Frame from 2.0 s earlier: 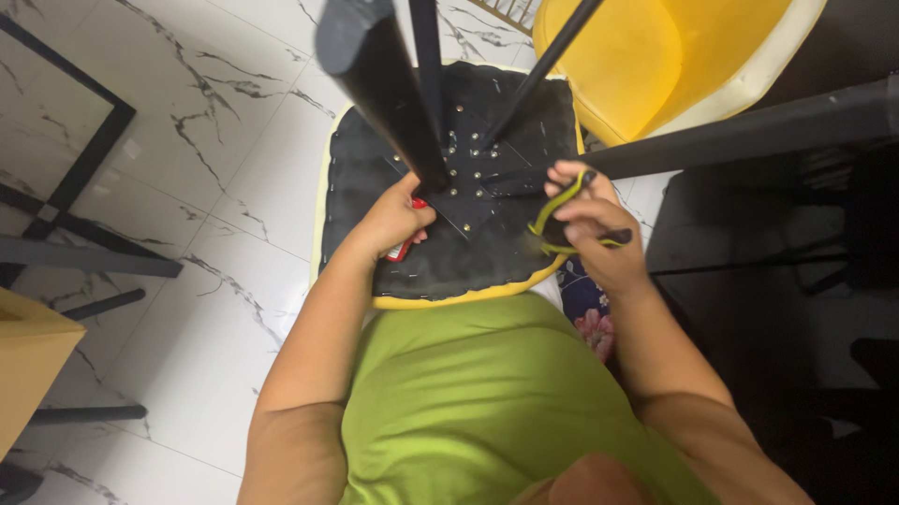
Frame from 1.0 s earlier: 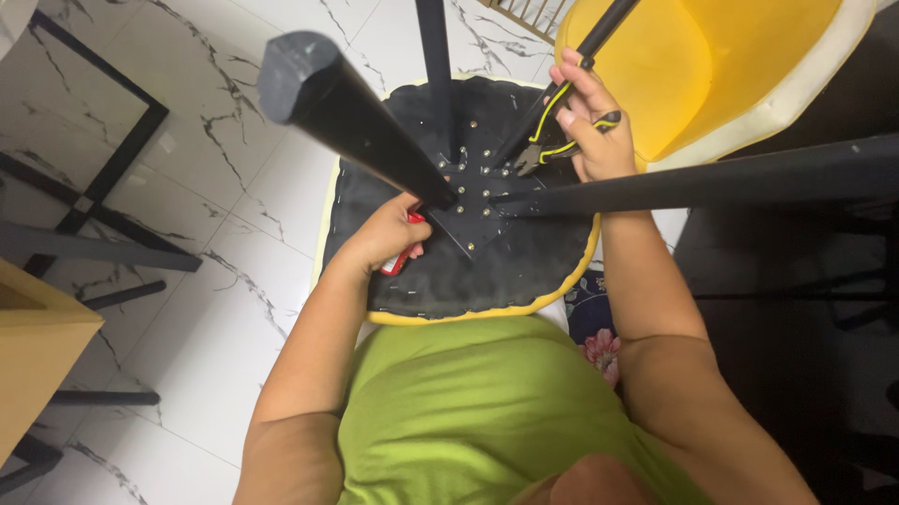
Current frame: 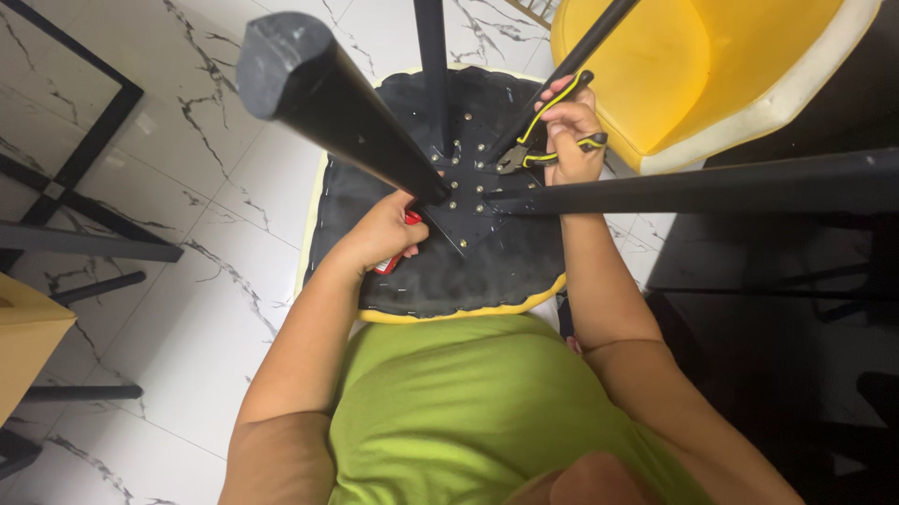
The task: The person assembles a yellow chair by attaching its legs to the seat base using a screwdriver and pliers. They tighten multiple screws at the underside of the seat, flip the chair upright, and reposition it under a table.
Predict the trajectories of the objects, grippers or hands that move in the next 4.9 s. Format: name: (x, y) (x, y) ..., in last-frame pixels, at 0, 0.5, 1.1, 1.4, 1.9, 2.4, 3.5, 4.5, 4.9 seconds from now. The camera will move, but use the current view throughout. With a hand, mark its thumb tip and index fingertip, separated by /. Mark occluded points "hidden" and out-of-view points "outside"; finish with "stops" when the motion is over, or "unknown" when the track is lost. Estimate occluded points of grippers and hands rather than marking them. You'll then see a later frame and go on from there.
black and yellow pliers: (542, 137) (582, 138) (506, 111) (502, 113) (502, 117) (512, 123) (491, 88) (496, 94) (494, 102)
right hand: (549, 131)/(547, 123) (591, 132)/(599, 83) (506, 110)/(479, 54) (505, 115)/(472, 65) (508, 117)/(493, 99) (503, 121)/(508, 123) (493, 87)/(463, 22) (499, 87)/(485, 65) (495, 92)/(485, 82)

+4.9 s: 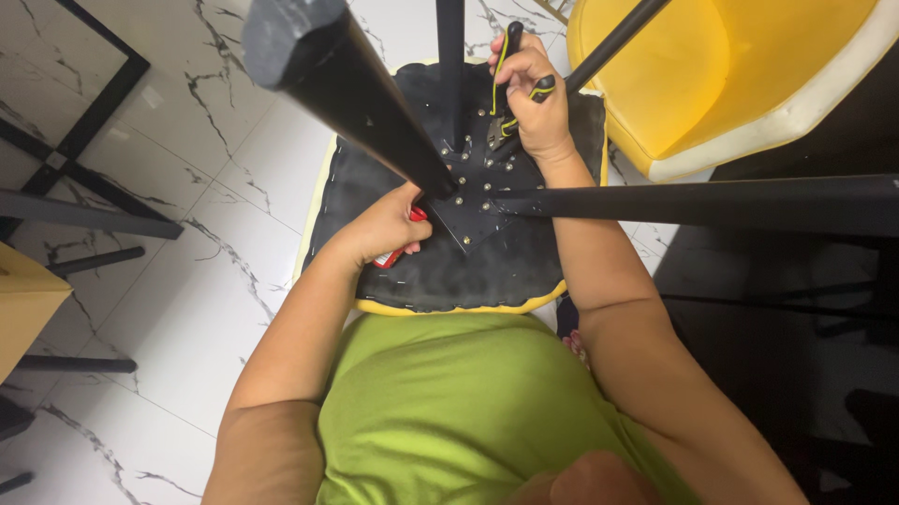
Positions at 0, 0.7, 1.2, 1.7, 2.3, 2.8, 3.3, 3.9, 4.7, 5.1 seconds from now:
black and yellow pliers: (510, 101) (491, 109) (475, 95) (469, 96) (473, 102) (503, 101) (497, 100) (487, 104) (478, 108) (488, 109)
red-handled screwdriver: (402, 237) (390, 222) (403, 228) stops
left hand: (427, 230)/(440, 178) (415, 209)/(426, 174) (429, 221)/(443, 195) (433, 226)/(448, 197) (433, 226)/(445, 194) (432, 224)/(446, 192) (432, 228)/(446, 194) (434, 231)/(451, 192) (433, 230)/(447, 191) (430, 228)/(442, 194)
right hand: (511, 92)/(503, 80) (495, 102)/(472, 37) (480, 100)/(443, 41) (477, 103)/(431, 43) (471, 92)/(463, 96) (511, 102)/(479, 39) (510, 107)/(472, 60) (505, 115)/(465, 75) (492, 116)/(473, 112) (494, 123)/(480, 119)

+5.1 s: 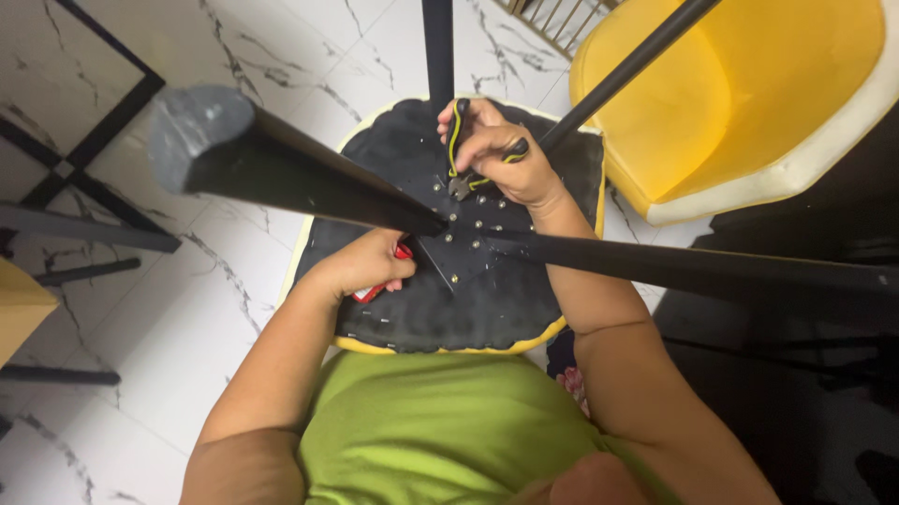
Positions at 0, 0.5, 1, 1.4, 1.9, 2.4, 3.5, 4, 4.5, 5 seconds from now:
yellow armchair with white trim: (452, 227) (452, 230) (453, 230) (449, 230) (449, 245) (452, 244) (449, 254) (449, 256) (449, 251) (460, 230)
black and yellow pliers: (471, 159) (488, 127) (483, 132) (483, 139) (518, 157) (629, 300) (571, 195) (572, 194) (568, 192) (654, 216)
red-handled screwdriver: (384, 274) (387, 275) (387, 277) (388, 276) (386, 283) (394, 235) hidden hidden hidden hidden
left hand: (413, 269)/(428, 233) (415, 272)/(431, 236) (416, 274)/(433, 240) (417, 274)/(433, 234) (416, 272)/(432, 231) (427, 244)/(428, 221) unknown
right hand: (478, 172)/(462, 169) (494, 136)/(468, 70) (493, 135)/(472, 70) (490, 138)/(478, 83) (532, 151)/(545, 90) (643, 284)/(640, 249) (567, 164)/(578, 120) (564, 164)/(574, 122) (562, 165)/(572, 123) (657, 190)/(670, 152)

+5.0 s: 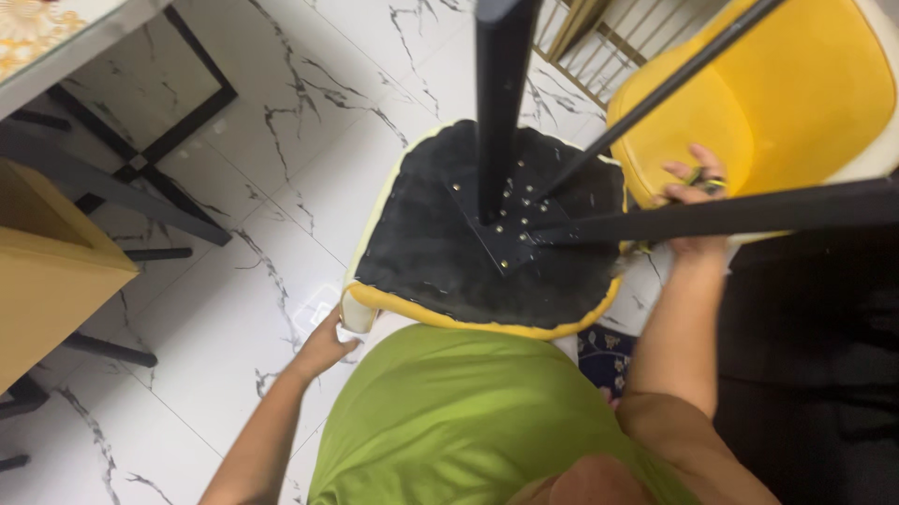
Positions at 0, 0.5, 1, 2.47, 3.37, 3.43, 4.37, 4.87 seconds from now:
yellow armchair with white trim: (492, 229) (485, 230) (451, 216) (425, 128) (417, 125) (410, 138) (399, 142) (418, 86)
black and yellow pliers: (677, 208) (628, 241) (586, 268) (549, 167) (536, 189) (525, 194) (520, 193) (538, 151)
left hand: (356, 345)/(348, 299) (379, 325)/(331, 299) (331, 316)/(307, 302) unknown
right hand: (679, 182)/(690, 151) (586, 279)/(612, 243) (562, 262)/(572, 224) (537, 118)/(535, 130) (514, 152)/(523, 152) (503, 158)/(517, 156) (496, 166)/(507, 157) (529, 106)/(529, 113)

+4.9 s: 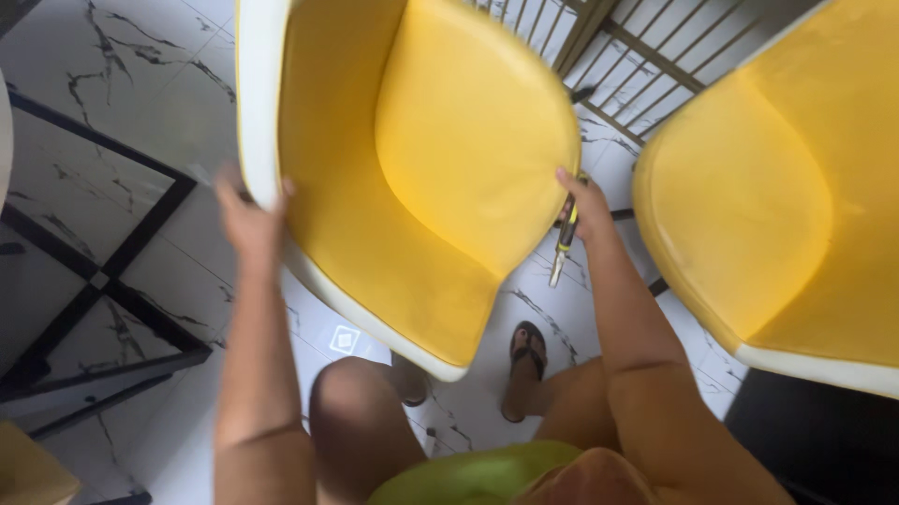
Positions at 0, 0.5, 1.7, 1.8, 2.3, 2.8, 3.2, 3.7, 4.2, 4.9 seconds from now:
yellow armchair with white trim: (407, 175) (492, 147) (464, 215) stops
black and yellow pliers: (567, 231) (542, 227) (510, 270) (499, 279) (448, 298) (430, 347) (446, 331) (405, 399) (391, 430) (349, 379)
yellow square-backed chair: (28, 470) (28, 470) (28, 470) (28, 470) outside outside outside outside outside outside
left hand: (292, 183)/(233, 164) (404, 155)/(329, 89) (193, 384)/(142, 368) (91, 451)/(35, 451) outside outside outside outside outside outside
right hand: (557, 173)/(555, 176) (552, 165)/(542, 174) (527, 229)/(515, 232) (517, 237)/(506, 237) (447, 265)/(431, 265) (417, 316)/(400, 311) (434, 302)/(418, 297) (376, 385)/(372, 376) (346, 418)/(360, 428) (337, 392)/(323, 400)

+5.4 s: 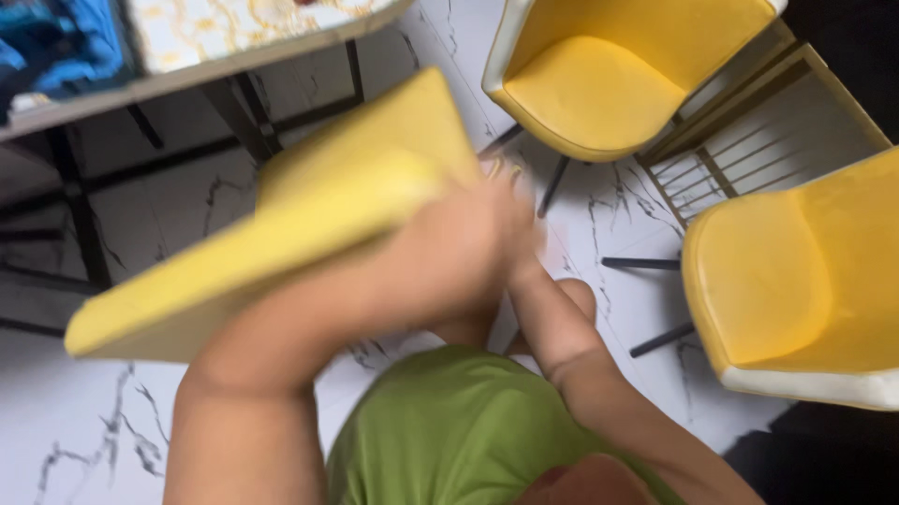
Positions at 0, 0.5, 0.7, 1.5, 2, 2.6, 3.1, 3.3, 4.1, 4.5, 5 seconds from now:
black and yellow pliers: (475, 216) (498, 214) (524, 258) (511, 231) (495, 192) (487, 174) (478, 168) (479, 168) (672, 186) (808, 260) outside
yellow square-backed chair: (309, 224) (248, 226) (243, 242) (268, 254) (261, 267) (263, 261) (274, 267) (276, 273) (405, 251) (452, 232) (537, 209)
left hand: (495, 248)/(470, 232) (367, 226)/(335, 194) (367, 222)/(323, 204) (333, 217)/(295, 185) (320, 206)/(285, 162) (310, 183)/(282, 155) (323, 184)/(285, 158) (324, 193)/(275, 161) (405, 205)/(384, 153) (453, 182)/(444, 110) (544, 101)/(559, 40)
right hand: (474, 191)/(459, 181) (498, 201)/(488, 194) (523, 229)/(513, 231) (504, 207)/(503, 206) (488, 181)/(487, 170) (487, 162)/(490, 148) (479, 155)/(482, 143) (475, 159)/(480, 145) (663, 193)/(673, 158) (797, 263)/(809, 224) outside

